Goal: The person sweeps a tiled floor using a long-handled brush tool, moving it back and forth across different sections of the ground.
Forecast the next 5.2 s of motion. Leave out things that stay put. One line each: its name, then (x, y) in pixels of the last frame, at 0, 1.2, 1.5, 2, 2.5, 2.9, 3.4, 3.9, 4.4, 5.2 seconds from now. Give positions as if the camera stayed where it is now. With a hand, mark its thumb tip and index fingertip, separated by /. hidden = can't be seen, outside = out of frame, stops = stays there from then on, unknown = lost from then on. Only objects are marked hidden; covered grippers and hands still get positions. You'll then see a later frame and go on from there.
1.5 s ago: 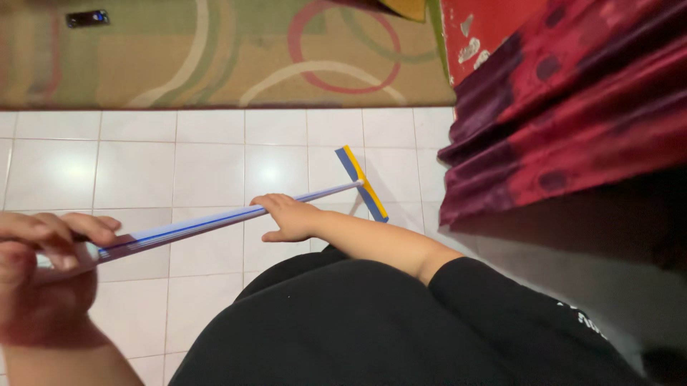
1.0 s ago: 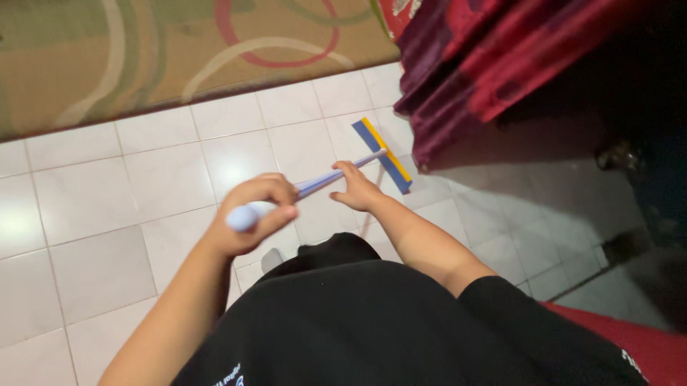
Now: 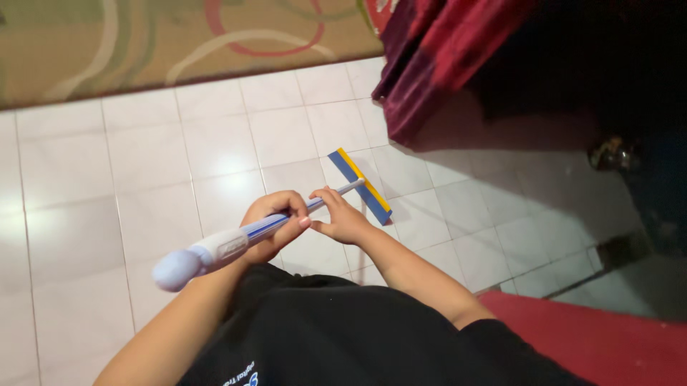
long-handled yellow and blue floor squeegee: (315, 204) (35, 326) (93, 290) (174, 294) (152, 286) (186, 287) (192, 250) (271, 250) (172, 241) (299, 237)
left hand: (309, 220)/(301, 221) (104, 288)/(113, 286) (166, 265)/(165, 242) (231, 268)/(233, 253) (213, 241)/(201, 245) (240, 248)/(228, 250) (224, 227)/(217, 227) (291, 240)/(295, 230) (205, 241)/(196, 228) (321, 231)/(319, 220)
right hand: (309, 226)/(311, 196) (41, 380)/outside (21, 381)/outside outside/(143, 372) outside outside (277, 327)/(285, 321) (456, 373)/(424, 356) (256, 284)/(263, 285) outside/(433, 381)

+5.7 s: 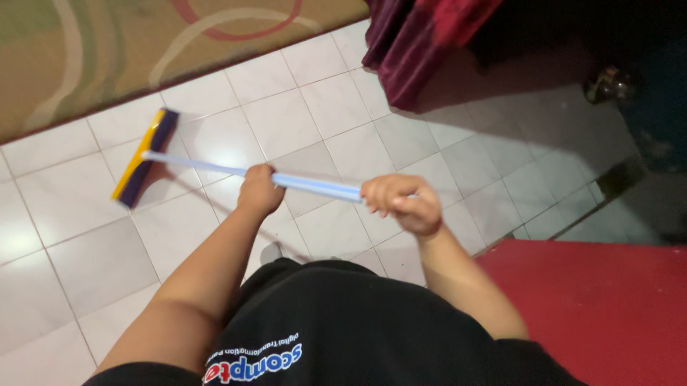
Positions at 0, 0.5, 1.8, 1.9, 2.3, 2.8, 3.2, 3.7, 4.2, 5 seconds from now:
long-handled yellow and blue floor squeegee: (279, 179) (362, 163) (383, 157) (399, 163) (374, 149) (427, 167) (404, 150) (373, 128) (424, 98) (444, 96)
left hand: (282, 183)/(275, 174) (355, 168)/(357, 160) (384, 163)/(370, 162) (396, 174)/(388, 167) (371, 155)/(360, 153) (413, 178)/(408, 171) (398, 161)/(389, 160) (361, 144)/(359, 124) (434, 142)/(440, 131) (467, 142)/(466, 133)
right hand: (397, 204)/(391, 217) (535, 216)/(503, 228) (552, 221)/(536, 225) (587, 238)/(570, 238) (484, 211)/(481, 213) (602, 246)/(593, 240) (562, 210)/(551, 210) (433, 158)/(433, 160) (533, 146)/(530, 153) (591, 144)/(580, 157)

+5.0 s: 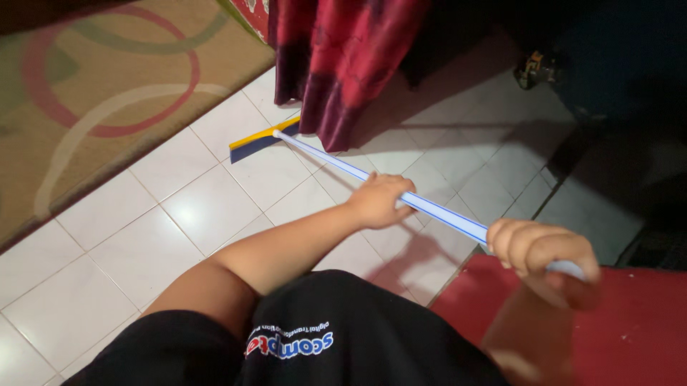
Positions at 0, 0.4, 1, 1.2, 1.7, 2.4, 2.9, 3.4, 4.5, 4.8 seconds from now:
long-handled yellow and blue floor squeegee: (367, 178) (355, 177) (303, 272) (260, 313) outside outside outside outside outside (187, 379)
left hand: (411, 211)/(408, 197) (357, 179)/(353, 167) (320, 249)/(312, 239) (286, 280)/(273, 277) (152, 357)/(139, 355) (194, 349)/(180, 350) (149, 369)/(145, 365) (168, 359)/(163, 352) (163, 349)/(157, 353) (236, 330)/(226, 325)
right hand: (550, 276)/(539, 283) (474, 252)/(468, 251) (535, 322)/(517, 323) (480, 333)/(465, 334) outside outside outside outside outside outside

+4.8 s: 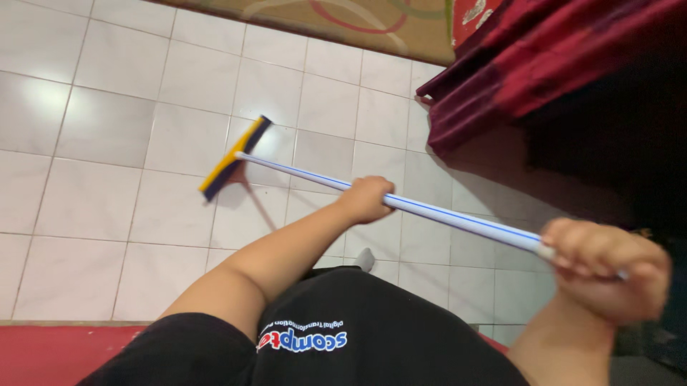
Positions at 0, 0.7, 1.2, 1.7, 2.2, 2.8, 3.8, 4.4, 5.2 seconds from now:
long-handled yellow and blue floor squeegee: (392, 200) (409, 179) (544, 205) (512, 184) (547, 181) (571, 195) (494, 167) (365, 128) (227, 87)
left hand: (396, 208)/(388, 201) (381, 182)/(382, 171) (508, 213)/(512, 201) (478, 191)/(483, 181) (505, 200)/(523, 171) (526, 216)/(539, 188) (412, 207)/(409, 194) (324, 187)/(321, 176) (214, 177)/(210, 165)
right hand: (646, 260)/(602, 271) (569, 211)/(558, 224) outside (674, 268)/(665, 282) (671, 244)/(660, 260) outside outside (564, 147)/(550, 162) (409, 60)/(408, 82)

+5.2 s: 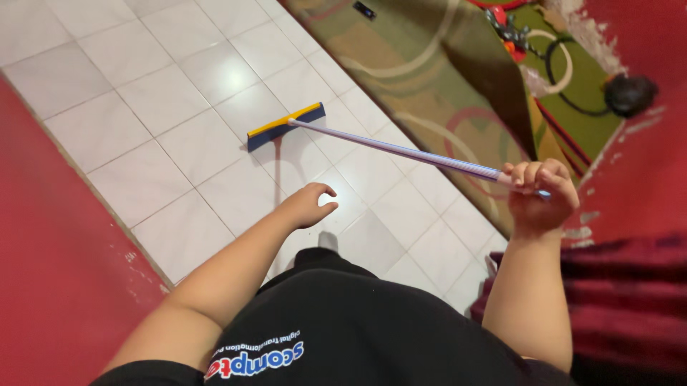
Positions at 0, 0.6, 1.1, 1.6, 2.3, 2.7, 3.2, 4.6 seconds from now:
long-handled yellow and blue floor squeegee: (386, 147) (350, 148) (313, 129) (284, 132) (306, 146) (310, 151) (303, 147) (275, 132)
left hand: (333, 207)/(332, 196) (397, 190)/(402, 159) (371, 161)/(360, 150) (332, 158)/(321, 158) (348, 170)/(341, 164) (348, 175)/(338, 170) (343, 173)/(329, 168) (308, 140)/(305, 151)
right hand: (550, 176)/(543, 192) (482, 171)/(477, 177) (388, 154)/(391, 167) (330, 198)/(330, 186) (347, 204)/(354, 193) (367, 200)/(373, 194) (361, 201)/(366, 197) (336, 187)/(338, 186)

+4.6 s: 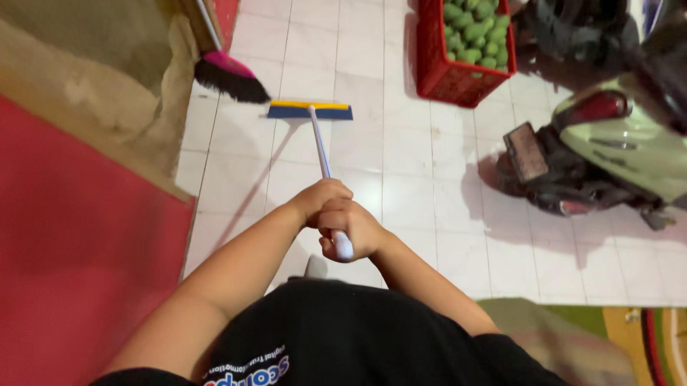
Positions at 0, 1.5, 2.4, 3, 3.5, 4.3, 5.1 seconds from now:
long-handled yellow and blue floor squeegee: (325, 172) (293, 165) (278, 190) (276, 192) (303, 166) (324, 168) (325, 135)
left hand: (348, 203)/(340, 208) (320, 212)/(315, 202) (320, 225)/(309, 221) (318, 229)/(308, 222) (348, 207)/(341, 195) (362, 224)/(358, 215) (324, 153)/(329, 142)
right hand: (326, 238)/(327, 235) (305, 244)/(308, 237) (309, 275)/(312, 269) (311, 272)/(313, 264) (340, 243)/(351, 236) (513, 355)/(494, 349) (367, 173)/(363, 191)

